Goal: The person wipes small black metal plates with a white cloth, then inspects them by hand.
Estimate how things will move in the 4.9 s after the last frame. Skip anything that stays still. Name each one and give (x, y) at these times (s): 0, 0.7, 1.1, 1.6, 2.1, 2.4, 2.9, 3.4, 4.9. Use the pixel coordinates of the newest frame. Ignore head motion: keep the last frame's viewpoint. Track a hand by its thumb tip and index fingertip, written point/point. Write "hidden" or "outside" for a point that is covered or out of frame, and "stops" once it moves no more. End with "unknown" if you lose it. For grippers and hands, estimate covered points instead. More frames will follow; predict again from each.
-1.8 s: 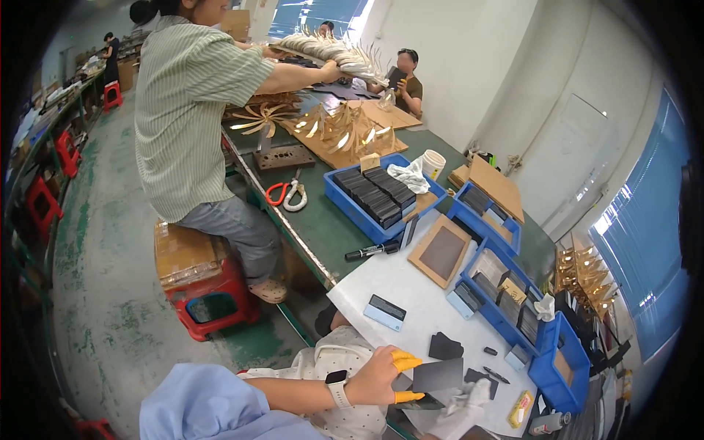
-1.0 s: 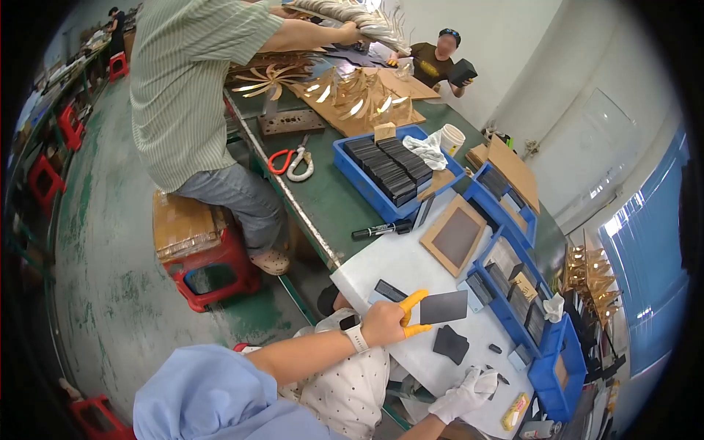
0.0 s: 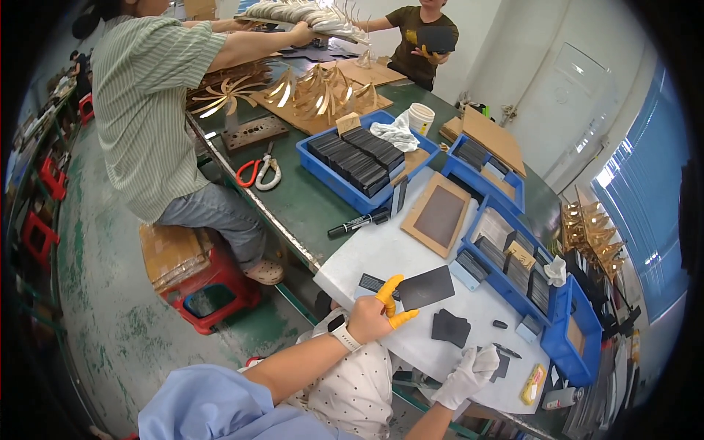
white wiping cloth: (485, 361) (483, 360) (483, 360) (483, 360) (487, 360) (495, 343) (503, 325) (503, 333) (436, 337)
black metal plate with blue-striped back: (426, 288) (426, 289) (426, 290) (424, 290) (428, 305) (424, 333) (407, 332) (404, 336) (367, 339)
left hand: (406, 310)/(393, 269) (406, 311)/(393, 270) (406, 312)/(393, 271) (404, 312)/(391, 271) (403, 328)/(397, 280) (393, 354)/(401, 305) (374, 350)/(383, 303) (371, 355)/(378, 307) (337, 355)/(339, 315)
right hand: (465, 347)/(478, 344) (464, 348)/(476, 345) (463, 347)/(476, 345) (463, 347)/(476, 345) (487, 351)/(499, 347) (478, 336)/(488, 328) (480, 313)/(491, 304) (481, 323)/(493, 313) (400, 330)/(421, 318)

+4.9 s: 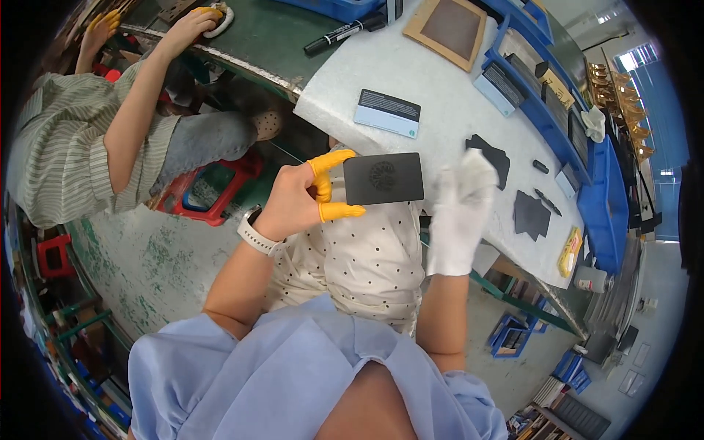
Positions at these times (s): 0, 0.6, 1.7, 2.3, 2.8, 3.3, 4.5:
white wiping cloth: (476, 173) (453, 186) hidden (445, 228) (479, 197) (492, 204) (457, 227)
black metal plate with blue-striped back: (384, 178) (386, 183) (390, 169) (425, 194) (419, 227) (436, 199) (403, 220)
left hand: (347, 207)/(341, 150) (352, 214)/(345, 156) (381, 215)/(360, 149) (393, 229)/(408, 167) (373, 250)/(415, 185) (387, 228)/(382, 170) (395, 257)/(385, 170)
right hand: (428, 162)/(454, 145) (415, 174)/(444, 156) (410, 204)/(406, 177) (383, 210)/(403, 173) (446, 177)/(469, 163) (463, 188)/(483, 178) (411, 224)/(446, 240)

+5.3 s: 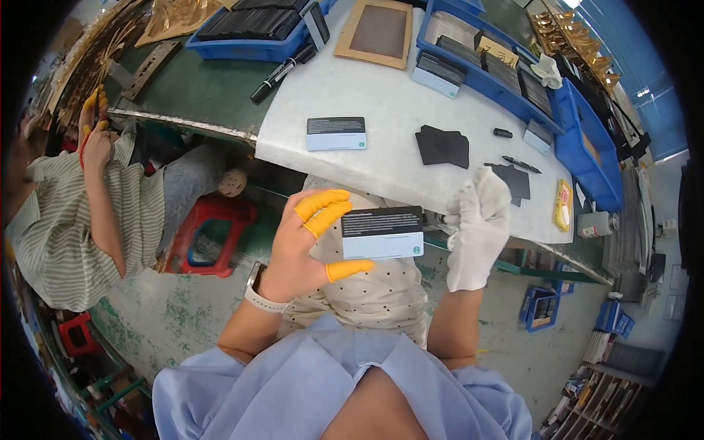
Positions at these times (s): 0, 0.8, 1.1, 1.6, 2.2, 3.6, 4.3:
white wiping cloth: (492, 192) (431, 242) (436, 221) (455, 211) (465, 203) (452, 196) (472, 145)
black metal plate with blue-striped back: (382, 232) (376, 223) (396, 200) (395, 224) (395, 234) (406, 247) (407, 139)
left hand: (357, 257)/(345, 202) (354, 246)/(336, 195) (385, 271)/(339, 182) (378, 255)/(344, 176) (373, 263)/(351, 181) (386, 270)/(380, 205) (386, 245)/(345, 160)
right hand: (449, 180)/(460, 174) (406, 249)/(400, 219) (387, 226)/(402, 194) (412, 207)/(432, 190) (402, 213)/(427, 182) (424, 186)/(432, 184) (424, 148)/(437, 127)

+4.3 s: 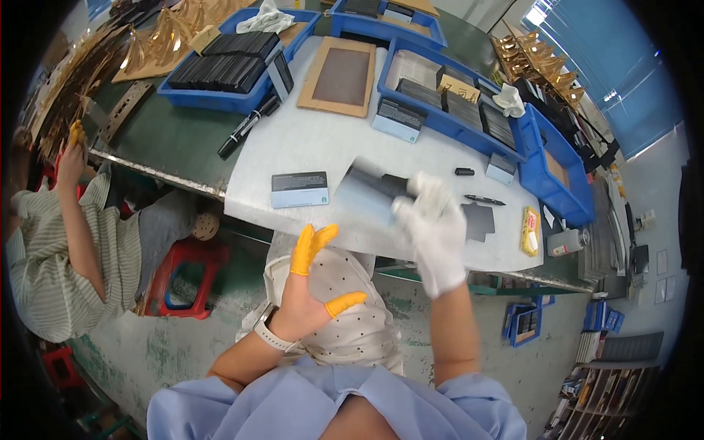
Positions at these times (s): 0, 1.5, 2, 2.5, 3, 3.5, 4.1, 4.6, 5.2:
white wiping cloth: (435, 195) (463, 191) (461, 191) (476, 193) (475, 191) (462, 202) (497, 228) (477, 231) (474, 232)
black metal plate with blue-striped back: (371, 194) (399, 132) (402, 124) stops
black metal plate: (410, 195) (410, 195) (410, 195) (409, 197) (408, 198) (410, 231) (403, 237) (403, 238) (414, 236)
left hand: (355, 296)/(311, 220) (402, 161)/(398, 146) (407, 158)/(405, 135) (391, 210)/(394, 164) (384, 213)/(384, 162) (391, 249)/(394, 188) (378, 261)/(364, 198) (380, 264)/(362, 201) (378, 271)/(354, 195)
right hand: (387, 202)/(400, 180) (434, 177)/(445, 180) (434, 178)/(445, 174) (447, 177)/(462, 188) (445, 178)/(457, 174) (425, 195)/(441, 181) (466, 212)/(479, 212) (445, 226)/(460, 221) (442, 224)/(458, 217)

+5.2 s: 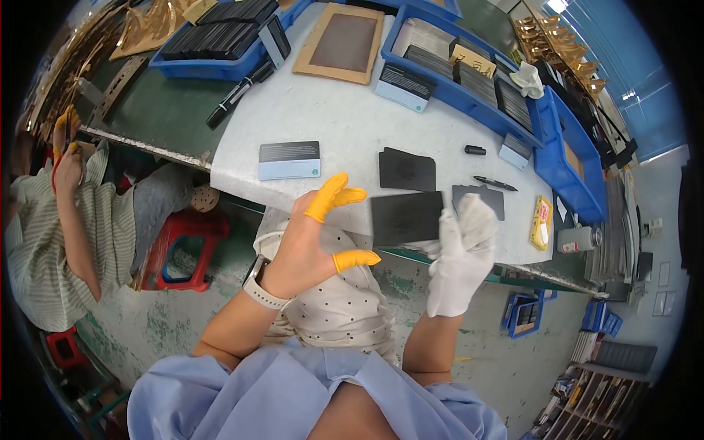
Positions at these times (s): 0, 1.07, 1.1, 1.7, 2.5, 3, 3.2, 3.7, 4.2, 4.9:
white wiping cloth: (476, 219) (517, 229) (507, 214) (487, 193) (479, 225) (518, 229) (521, 235) (446, 241) (461, 179) (461, 188)
black metal plate: (407, 219) (490, 201) (490, 201) (490, 201) (490, 201) hidden hidden hidden hidden hidden
black metal plate: (407, 170) (420, 188) (422, 196) (419, 226) (419, 223) (490, 189) stops
black metal plate: hidden hidden hidden (410, 175) (410, 175) (410, 175) (410, 177) (416, 176) (418, 188) (411, 192)
left hand: (364, 255)/(339, 170) (391, 212)/(389, 156) (393, 221)/(392, 161) (386, 249)/(384, 173) (390, 251)/(376, 172) (385, 195)/(378, 144) (383, 196)/(379, 148) (382, 191)/(379, 150) (385, 206)/(385, 163) (385, 212)/(383, 158)
right hand: (441, 207)/(459, 201) (482, 206)/(510, 199) (464, 199)/(504, 188) (452, 183)/(466, 168) (441, 214)/(460, 206) (499, 206)/(513, 207) (502, 213)/(514, 210) (420, 224)/(429, 221) (425, 160)/(451, 147) (432, 171)/(444, 166)

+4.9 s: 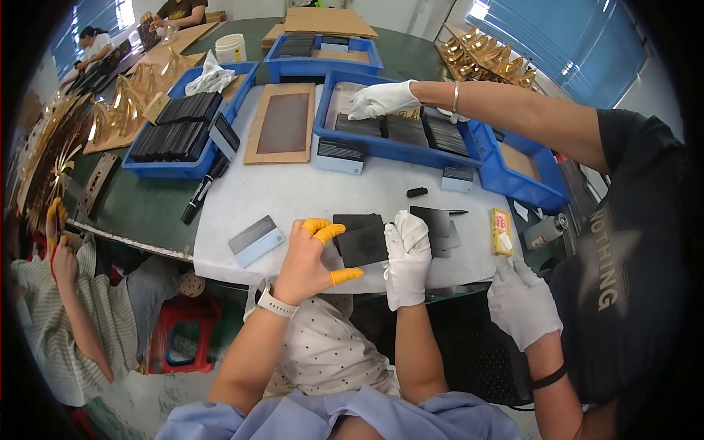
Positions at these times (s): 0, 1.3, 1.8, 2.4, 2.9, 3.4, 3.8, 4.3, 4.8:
white wiping cloth: (410, 229) (427, 231) (427, 230) (427, 230) (425, 229) (426, 230) (402, 224) (391, 207) (386, 203)
left hand: (349, 267)/(335, 222) (341, 258)/(328, 219) (342, 259)/(330, 221) (343, 260)/(331, 223) (344, 261)/(332, 223) (344, 260)/(331, 222) (339, 256)/(324, 223) (343, 258)/(328, 224) (342, 260)/(327, 224)
right hand: (381, 222)/(391, 215) (400, 220)/(407, 214) (398, 221)/(404, 212) (401, 222)/(410, 214) (400, 222)/(409, 212) (400, 223)/(410, 213) (370, 223)/(385, 207) (347, 214)/(377, 192) (338, 214)/(372, 192)

